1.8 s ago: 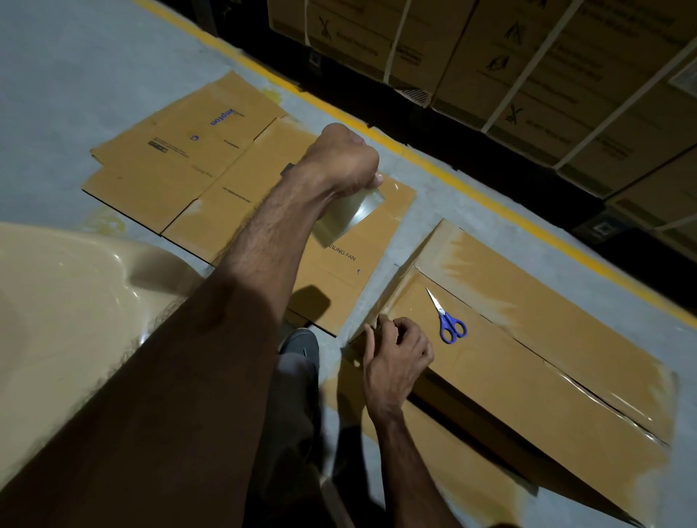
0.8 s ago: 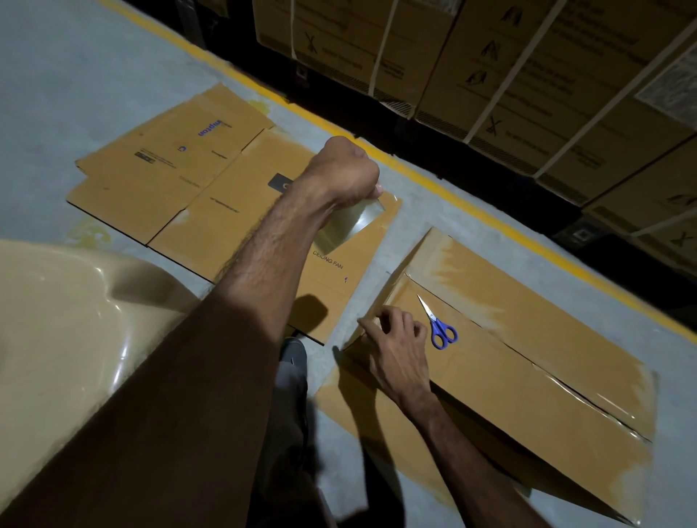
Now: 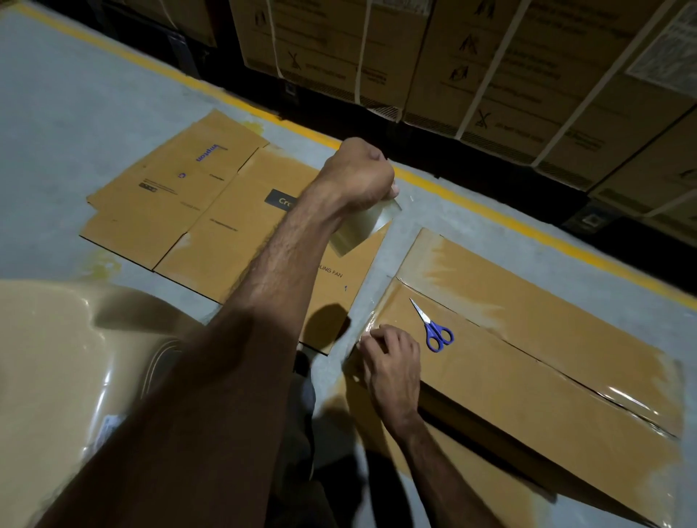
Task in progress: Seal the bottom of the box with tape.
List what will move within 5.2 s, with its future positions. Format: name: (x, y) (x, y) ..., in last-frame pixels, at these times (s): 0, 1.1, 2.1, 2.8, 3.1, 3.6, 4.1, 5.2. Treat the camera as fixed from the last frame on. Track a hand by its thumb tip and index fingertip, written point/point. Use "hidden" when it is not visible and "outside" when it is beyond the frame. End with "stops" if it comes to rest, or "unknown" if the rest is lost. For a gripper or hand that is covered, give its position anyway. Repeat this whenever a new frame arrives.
roll of clear tape: (363, 225) (398, 211) (391, 202) (385, 205) (380, 202) (377, 201) (391, 204) (421, 209)
left hand: (388, 188)/(391, 183) (419, 177)/(428, 181) (411, 165)/(413, 167) (405, 166)/(400, 170) (398, 165)/(399, 167) (395, 164)/(401, 163) (413, 166)/(416, 165) (455, 174)/(459, 173)
right hand: (360, 361)/(367, 344) (362, 318)/(363, 302) (412, 234)/(416, 241) (415, 242)/(417, 241) (397, 274)/(400, 282) (363, 343)/(371, 345) (377, 334)/(383, 328) (404, 320)/(426, 293)

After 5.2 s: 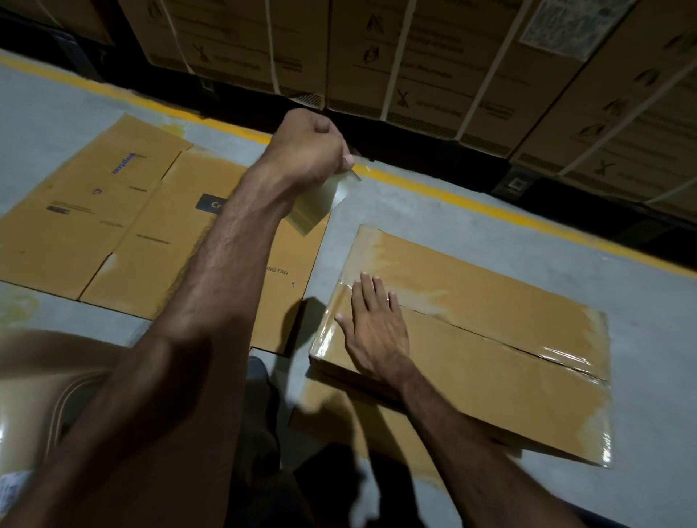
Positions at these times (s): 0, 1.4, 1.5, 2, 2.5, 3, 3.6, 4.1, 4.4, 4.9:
roll of clear tape: (321, 200) (542, 286) (569, 300) (606, 324) (631, 352) (636, 349) (615, 311) (570, 279) (523, 256) (445, 267)
blue-handled scissors: (377, 346) (377, 346) (377, 346) (377, 346) (377, 346) (377, 346) (377, 346) (377, 346) (377, 346) (391, 352)
left hand: (348, 161)/(350, 160) (536, 259)/(533, 261) (561, 274)/(559, 275) (596, 300)/(594, 303) (623, 324)/(617, 323) (622, 320)/(621, 323) (600, 285)/(600, 285) (559, 250)/(557, 250) (525, 228)/(518, 229) (456, 230)/(451, 229)
right hand: (341, 309)/(361, 279) (546, 374)/(571, 359) (558, 375)/(589, 365) (604, 388)/(594, 411) unknown

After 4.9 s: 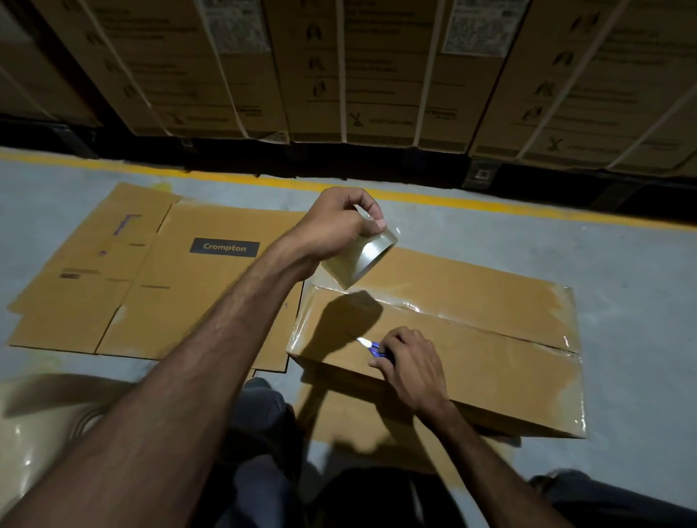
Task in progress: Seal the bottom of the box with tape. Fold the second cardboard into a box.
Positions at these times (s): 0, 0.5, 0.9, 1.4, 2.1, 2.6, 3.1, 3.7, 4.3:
taped brown cardboard box: (441, 348) (441, 348) (441, 348) (441, 348) (441, 348) (441, 348) (441, 348) (441, 348) (457, 340)
roll of clear tape: (360, 255) (354, 259) (358, 250) (341, 249) outside outside outside hidden hidden
blue-handled scissors: (376, 348) (437, 271) (426, 243) (394, 240) outside outside outside hidden hidden
left hand: (380, 224)/(377, 224) (379, 225)/(376, 224) (386, 208)/(381, 207) (370, 202)/(348, 185) outside outside outside (372, 292)/(367, 280) (489, 288)/(467, 266)
right hand: (369, 359)/(380, 353) (434, 272)/(426, 278) (426, 230)/(415, 245) (396, 228)/(386, 248) outside outside outside (547, 356)/(538, 356) (486, 382)/(456, 402)

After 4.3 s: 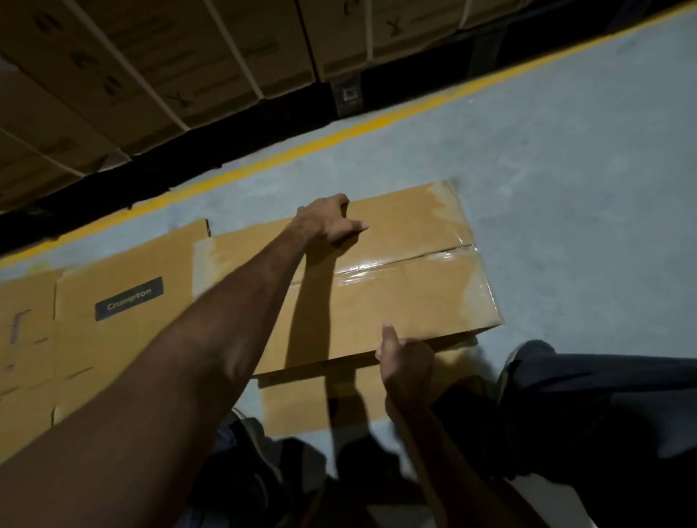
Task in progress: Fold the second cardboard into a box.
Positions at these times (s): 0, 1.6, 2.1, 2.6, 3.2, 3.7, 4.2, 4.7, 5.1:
taped brown cardboard box: (359, 288) hidden hidden (342, 283) (346, 286) (342, 290) (349, 302) (347, 284) (381, 275)

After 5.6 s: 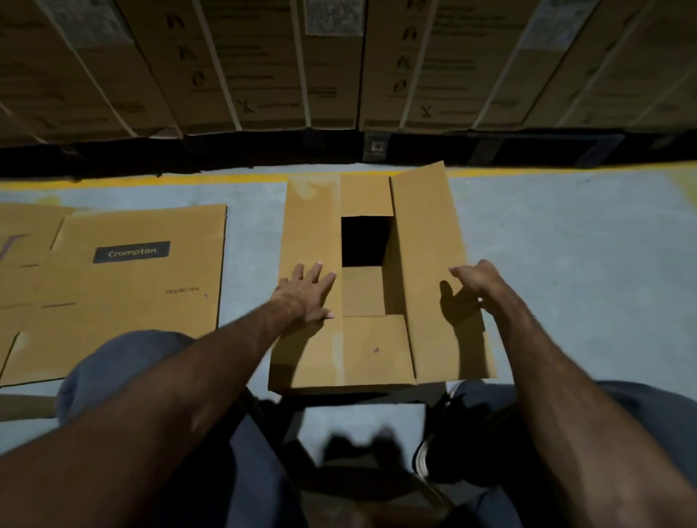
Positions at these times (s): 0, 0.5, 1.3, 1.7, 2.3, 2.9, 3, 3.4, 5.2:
taped brown cardboard box: (370, 288) (342, 284) (392, 269) (519, 218) (547, 236) (511, 242) stops
flattened Crompton cardboard carton: (98, 288) (98, 288) (98, 288) (98, 288) (98, 288) (98, 288) (98, 288) (98, 288) (138, 256)
left hand: (332, 317)/(331, 271) (334, 313)/(318, 261) (383, 279)/(326, 242) (512, 233)/(454, 202) (544, 246)/(504, 210) (387, 266)/(374, 255) (325, 275)/(313, 262) (131, 274)/(121, 269) (102, 243)/(39, 244)
right hand: (451, 269)/(472, 272) (353, 304)/(355, 288) (406, 276)/(441, 263) (538, 221)/(565, 207) (574, 236)/(600, 238) (489, 244)/(492, 226) (429, 249)/(430, 231) (198, 271)/(211, 262) (259, 259)/(271, 267)

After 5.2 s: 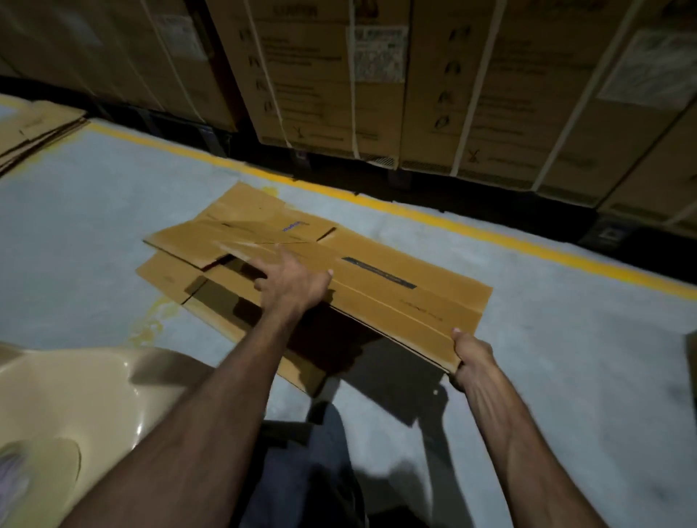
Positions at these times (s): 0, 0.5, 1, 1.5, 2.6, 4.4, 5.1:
flattened Crompton cardboard carton: (327, 272) (417, 310) (490, 373) (467, 378) (500, 396) (637, 391) (548, 434)
left hand: (330, 272)/(282, 252) (471, 320)/(406, 271) (555, 391)/(507, 342) (563, 396)/(499, 359) (430, 408)/(425, 410) (490, 445)/(492, 453) (480, 469)/(440, 415)

